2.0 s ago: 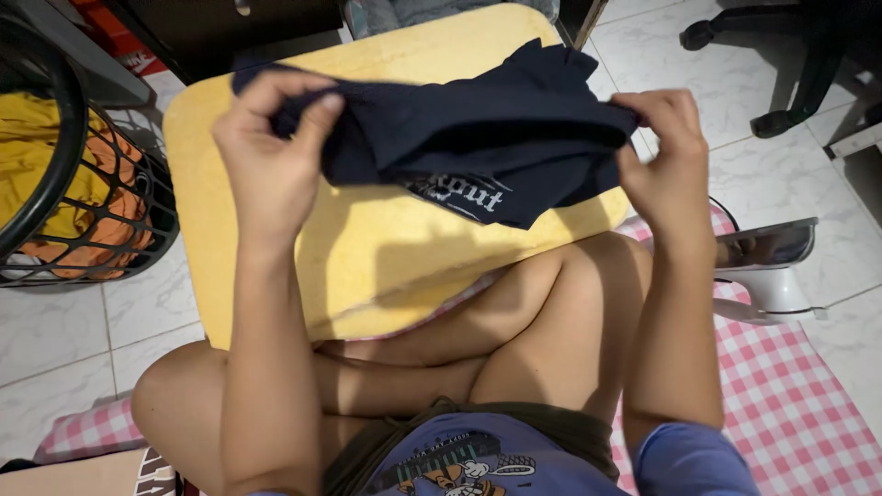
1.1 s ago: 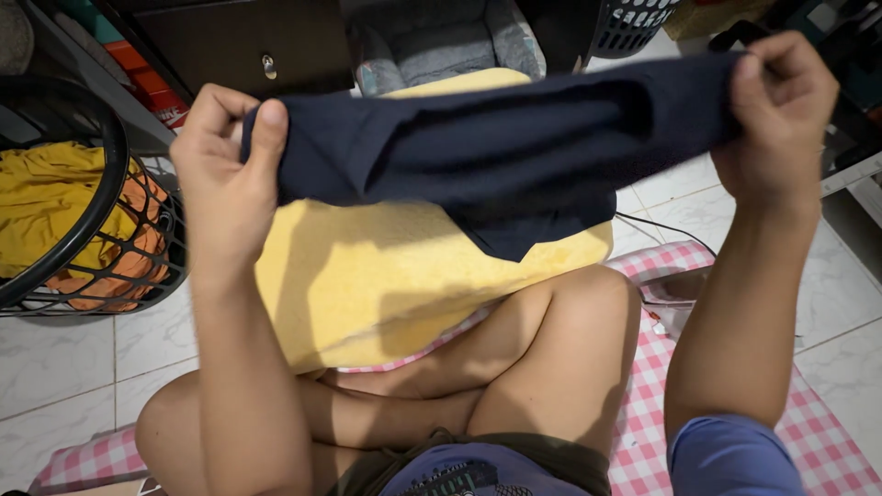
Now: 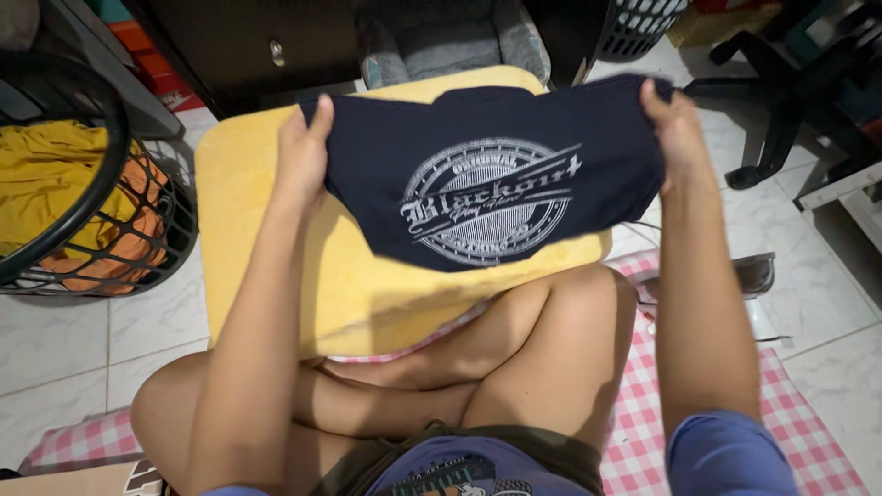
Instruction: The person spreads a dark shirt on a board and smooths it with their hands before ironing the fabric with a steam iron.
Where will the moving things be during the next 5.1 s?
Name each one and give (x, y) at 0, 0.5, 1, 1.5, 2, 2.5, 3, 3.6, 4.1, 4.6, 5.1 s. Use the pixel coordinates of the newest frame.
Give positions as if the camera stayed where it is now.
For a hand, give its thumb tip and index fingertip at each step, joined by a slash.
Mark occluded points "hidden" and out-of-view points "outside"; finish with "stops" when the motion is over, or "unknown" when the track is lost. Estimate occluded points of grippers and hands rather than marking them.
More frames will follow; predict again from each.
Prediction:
navy sleeveless shirt with white logo: (488, 196) (476, 175) (463, 153) (446, 251) (451, 264) (452, 237) (449, 244) (449, 240) (442, 241) (446, 244) (447, 236)

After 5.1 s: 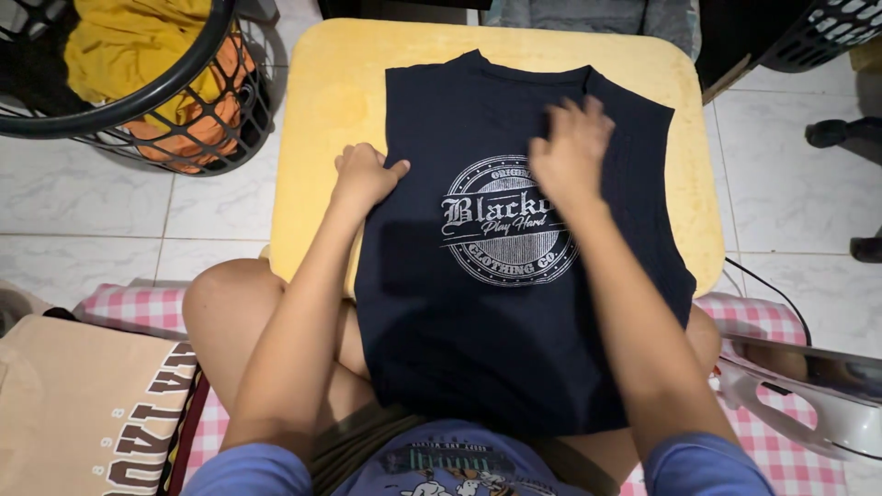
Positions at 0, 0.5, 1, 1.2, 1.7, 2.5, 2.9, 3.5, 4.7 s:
navy sleeveless shirt with white logo: (513, 233) (523, 243) (513, 253) (518, 255) (519, 253) (522, 250) (520, 252) (521, 254) (498, 237)
left hand: (405, 165)/(378, 167) (392, 244)/(357, 229) (378, 274)/(377, 243) (357, 246)/(352, 243) (361, 256)/(354, 249) (401, 124)/(384, 109) (404, 101)/(397, 68) (402, 104)/(404, 79) (605, 208)/(605, 160)
right hand: (530, 142)/(542, 105) (407, 117)/(396, 86) (440, 101)/(405, 92) (445, 78)/(418, 71) (418, 62)/(409, 59) (429, 85)/(425, 76) (441, 75)/(437, 59) (473, 74)/(477, 54) (665, 231)/(664, 242)

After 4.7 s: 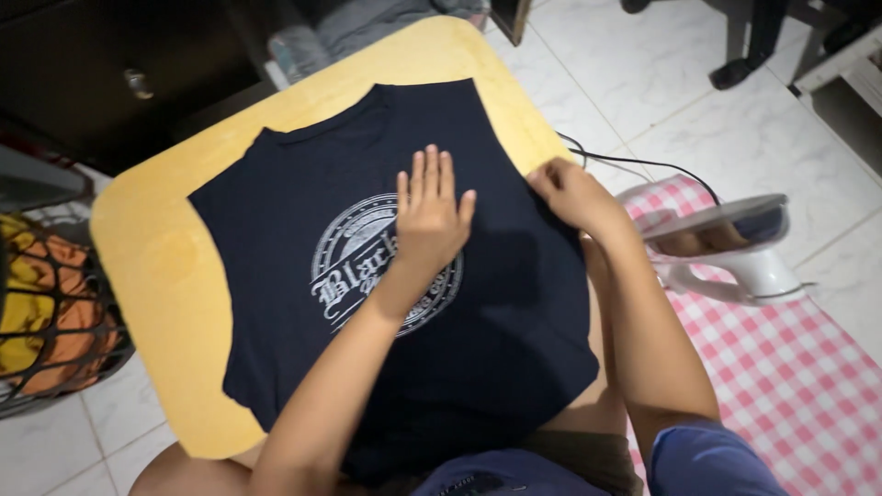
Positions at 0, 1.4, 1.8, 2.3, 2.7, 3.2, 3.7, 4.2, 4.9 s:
white and chrome clothes iron: (719, 248) (719, 248) (719, 248) (719, 248) (719, 248) (719, 248) (724, 257) (696, 211) (698, 207)
left hand: (467, 193)/(439, 154) (609, 217)/(603, 187) (595, 222)/(577, 215) (581, 236)/(579, 224) (587, 237)/(583, 228) (709, 241)/(701, 200) (768, 251)/(774, 181) (744, 232)/(756, 165) (727, 190)/(757, 142)
right hand: (529, 177)/(538, 183) outside outside (607, 252)/(613, 244) (644, 261)/(640, 261) (826, 331)/(841, 329) (712, 291)/(727, 275) (692, 243)/(695, 242) (703, 221)/(712, 214)

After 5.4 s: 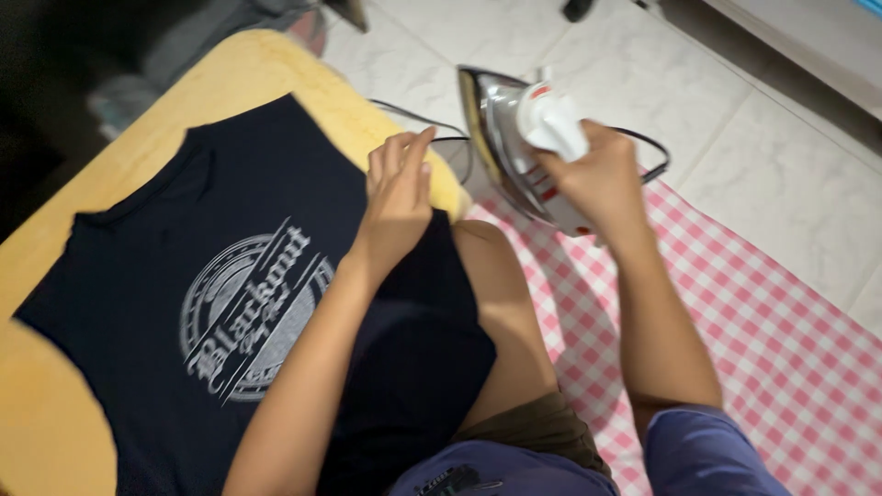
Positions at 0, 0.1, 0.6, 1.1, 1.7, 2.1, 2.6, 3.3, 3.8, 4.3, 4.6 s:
white and chrome clothes iron: (532, 149) (520, 145) (345, 154) (298, 169) (268, 138) (300, 162) (247, 126) (293, 158) (248, 124) (290, 160) (281, 152)
left hand: (427, 170)/(432, 130) (375, 179)/(378, 141) (215, 172)/(177, 146) (210, 165)/(188, 138) (206, 162)/(188, 136) (213, 160)/(195, 133) unknown
right hand: (533, 150)/(548, 135) (520, 139)/(538, 126) (310, 122)/(347, 104) (243, 136)/(299, 126) (198, 94)/(251, 77) (245, 120)/(302, 113) (159, 76)/(218, 64) (224, 105)/(294, 105) (151, 68)/(221, 67) (211, 111)/(289, 105) (207, 102)/(281, 100)

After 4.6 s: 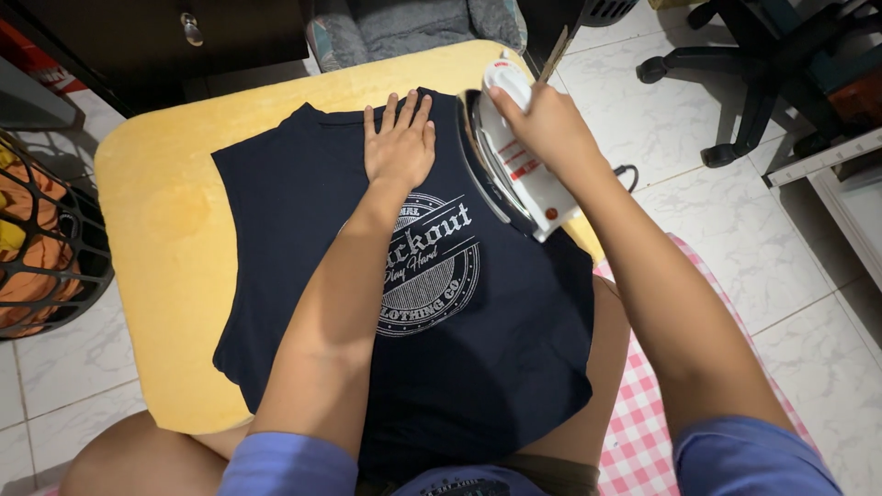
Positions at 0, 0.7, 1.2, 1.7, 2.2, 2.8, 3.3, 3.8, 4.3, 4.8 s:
white and chrome clothes iron: (513, 154) (490, 117) (506, 135) (524, 157) (496, 135) (487, 122) (526, 171) (511, 156) (498, 139) (487, 124)
right hand: (492, 91)/(528, 117) (463, 42)/(495, 67) (481, 69)/(518, 94) (496, 99)/(532, 122) (470, 70)/(507, 90) (463, 52)/(498, 71) (502, 107)/(538, 129) (486, 97)/(521, 114) (468, 76)/(505, 93) (459, 56)/(495, 76)

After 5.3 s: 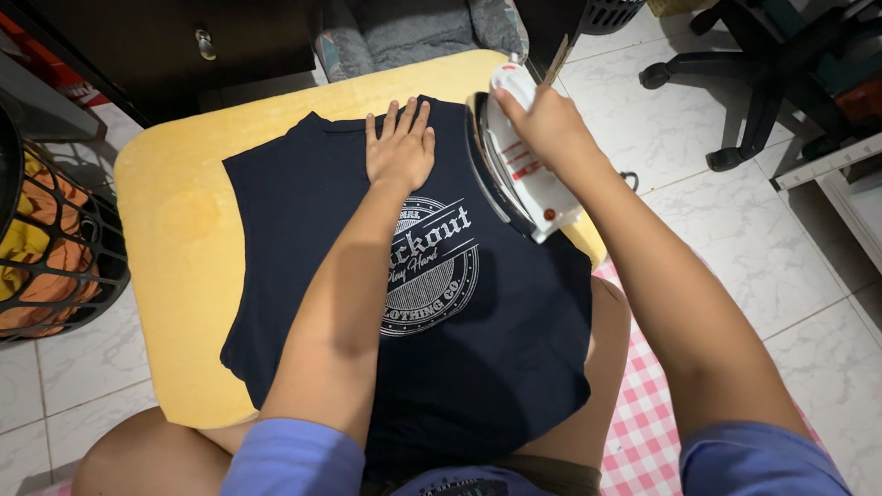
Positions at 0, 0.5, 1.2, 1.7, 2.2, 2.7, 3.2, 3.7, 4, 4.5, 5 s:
white and chrome clothes iron: (518, 157) (515, 158) (490, 126) (521, 159) (529, 163) (493, 133) (500, 138) (531, 173) (511, 152) (490, 129) (507, 147)
right hand: (497, 91)/(532, 114) (490, 100)/(526, 122) (464, 57)/(497, 79) (500, 92)/(535, 117) (504, 102)/(537, 131) (468, 63)/(500, 86) (478, 68)/(510, 92) (509, 109)/(541, 139) (487, 93)/(523, 122) (463, 60)/(498, 83) (484, 80)/(516, 99)

